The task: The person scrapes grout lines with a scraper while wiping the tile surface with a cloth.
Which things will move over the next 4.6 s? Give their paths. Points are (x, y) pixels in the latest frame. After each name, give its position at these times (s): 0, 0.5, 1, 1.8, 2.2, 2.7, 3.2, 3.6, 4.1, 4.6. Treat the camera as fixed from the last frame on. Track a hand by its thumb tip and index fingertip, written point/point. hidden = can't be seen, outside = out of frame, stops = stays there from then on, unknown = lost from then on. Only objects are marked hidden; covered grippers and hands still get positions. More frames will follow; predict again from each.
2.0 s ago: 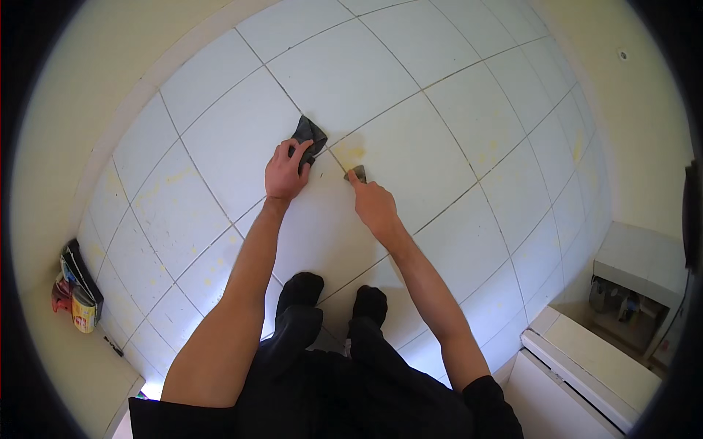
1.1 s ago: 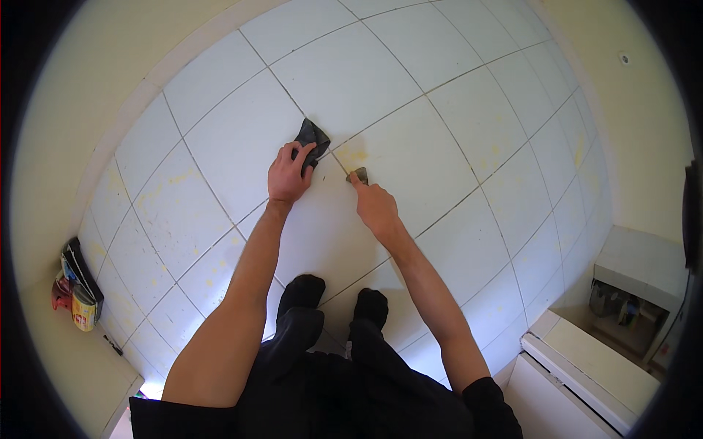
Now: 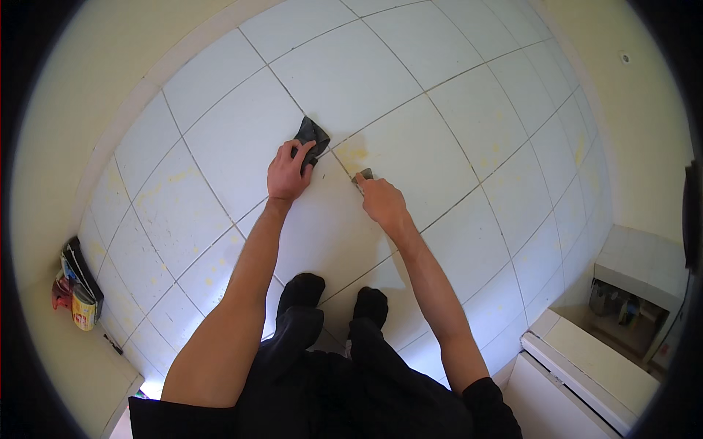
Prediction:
metal scraper: (365, 179) (362, 178) (359, 174) (356, 171) (357, 175) (355, 174) (351, 169) (354, 171) (350, 173) (359, 174)
right hand: (369, 191)/(360, 176) (368, 191)/(358, 174) (363, 189)/(356, 174) (361, 188)/(355, 177) (359, 188)/(353, 174) (358, 188)/(352, 172) (355, 185)/(350, 170) (355, 184)/(349, 169) (352, 186)/(346, 168) (361, 187)/(353, 170)

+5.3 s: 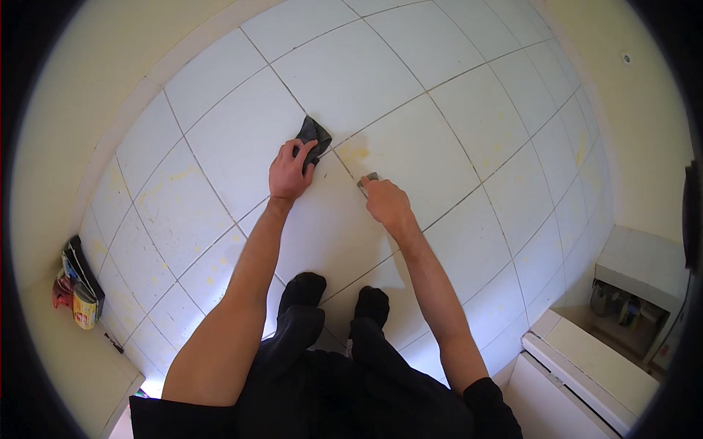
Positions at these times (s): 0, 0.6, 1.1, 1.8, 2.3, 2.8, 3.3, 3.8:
dark folded cloth: (312, 138) (311, 138) (311, 138) (311, 139) (311, 138) (311, 139) (311, 137) (439, 281)
metal scraper: (370, 182) (369, 172) (367, 180) (365, 177) (392, 208) (428, 222) (452, 236) (501, 235)
right hand: (370, 189)/(363, 176) (375, 191)/(366, 175) (375, 200)/(364, 182) (372, 193)/(359, 176) (392, 222)/(387, 202) (429, 231)/(433, 217) (452, 242)/(450, 245) (500, 245)/(496, 240)

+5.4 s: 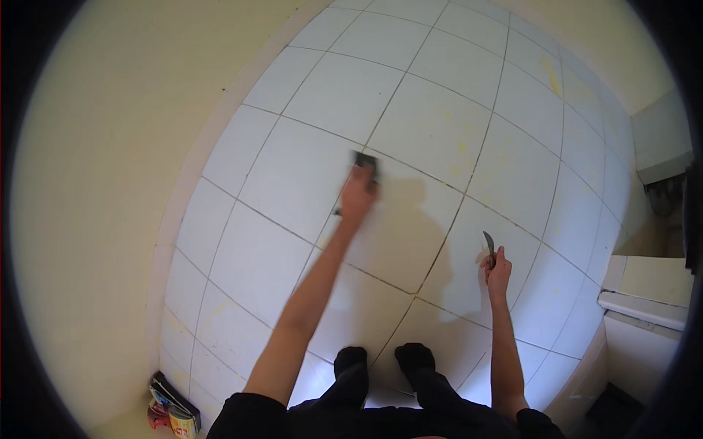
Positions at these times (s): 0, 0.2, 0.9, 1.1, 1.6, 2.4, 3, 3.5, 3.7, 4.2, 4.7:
dark folded cloth: (364, 172) (469, 303) (415, 253) (462, 318) (247, 238) (418, 277) (426, 297) (283, 225) (270, 226) stops
metal scraper: (491, 249) (505, 238) (505, 251) (496, 254) (481, 241) (503, 241) (453, 257) (416, 269) (388, 269) (366, 244) (356, 237)
left hand: (367, 187)/(365, 173) (471, 313)/(480, 308) (408, 272)/(421, 255) (454, 332)/(475, 320) (252, 242)/(240, 233) (409, 291)/(416, 270) (425, 315)/(438, 300) (293, 238)/(280, 222) (284, 241)/(271, 224) stops
right hand: (502, 247)/(484, 268) (516, 236)/(493, 256) (514, 250)/(491, 265) (504, 255)/(481, 268) (484, 251)/(474, 252) (495, 252)/(488, 267) (449, 272)/(448, 272) (425, 279)/(425, 275) (393, 283)/(394, 273) (369, 252)/(382, 252) (359, 246)/(371, 249)

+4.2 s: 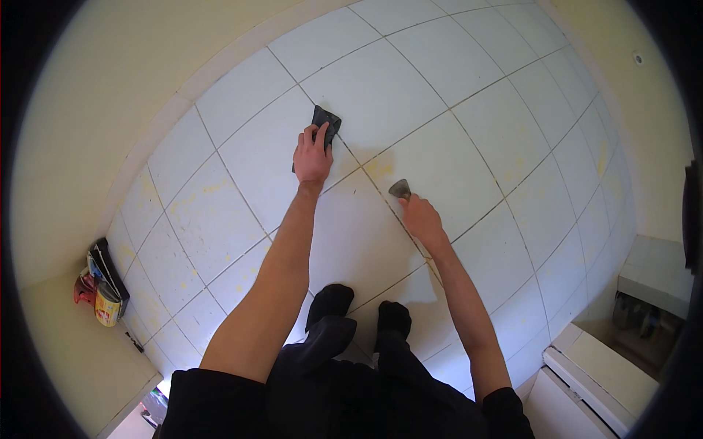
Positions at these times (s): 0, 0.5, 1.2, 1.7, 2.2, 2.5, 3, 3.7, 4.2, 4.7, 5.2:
metal scraper: (402, 191) (397, 181) (396, 180) (397, 184) (397, 178) (397, 176) stops
right hand: (403, 200)/(411, 207) (397, 190)/(403, 199) (397, 191)/(402, 199) (398, 192)/(403, 199) (400, 189)/(402, 195) (400, 188)/(404, 195) (401, 185)/(406, 190) (402, 187)/(405, 193) (399, 185)/(403, 190) stops

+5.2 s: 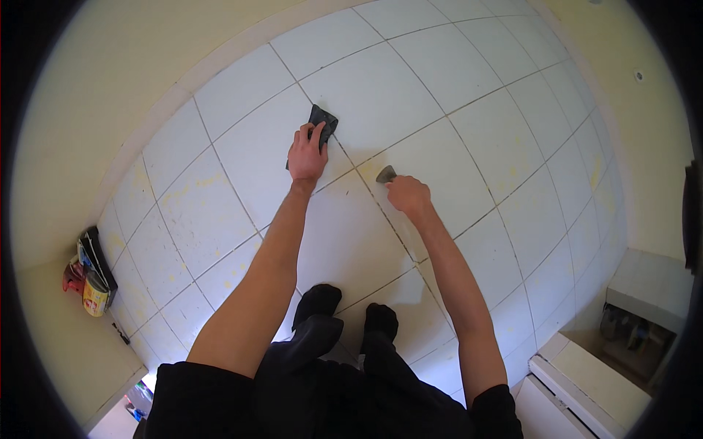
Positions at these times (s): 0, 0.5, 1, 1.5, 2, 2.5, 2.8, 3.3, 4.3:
dark folded cloth: (320, 126) (320, 125) (321, 125) (321, 125) (319, 125) (319, 125) (320, 125) (321, 126) (445, 259)
metal scraper: (388, 176) (386, 178) (393, 175) (396, 176) (392, 175) (406, 169) (405, 176) (418, 180) (491, 228)
left hand: (323, 145)/(322, 124) (323, 146)/(323, 124) (323, 146)/(323, 124) (322, 146)/(323, 124) (322, 146)/(322, 124) (322, 146)/(322, 124) (322, 145)/(323, 124) (323, 145)/(322, 124) (431, 262)/(453, 256)
right hand: (387, 187)/(397, 193) (394, 189)/(397, 191) (392, 183)/(401, 189) (393, 181)/(401, 190) (394, 184)/(399, 192) (404, 179)/(409, 188) (403, 179)/(410, 188) (415, 181)/(421, 194) (484, 239)/(483, 245)

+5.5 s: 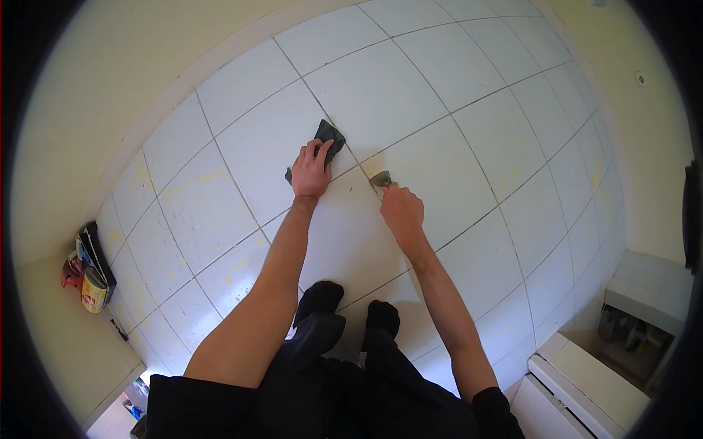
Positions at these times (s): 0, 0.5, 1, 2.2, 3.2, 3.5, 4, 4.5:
dark folded cloth: (324, 144) (325, 142) (324, 141) (353, 164) (323, 128) stops
metal scraper: (382, 183) (384, 177) (392, 207) (460, 244) (382, 188) (381, 187) (384, 189) (384, 180)
left hand: (326, 165)/(330, 141) (325, 163)/(329, 142) (325, 160)/(328, 139) (352, 186)/(356, 172) (327, 148)/(329, 125) stops
right hand: (385, 190)/(391, 198) (387, 187)/(393, 196) (395, 220)/(399, 221) (458, 249)/(449, 239) (389, 199)/(394, 193) (387, 198)/(392, 196) (392, 202)/(395, 206) (389, 194)/(394, 201)

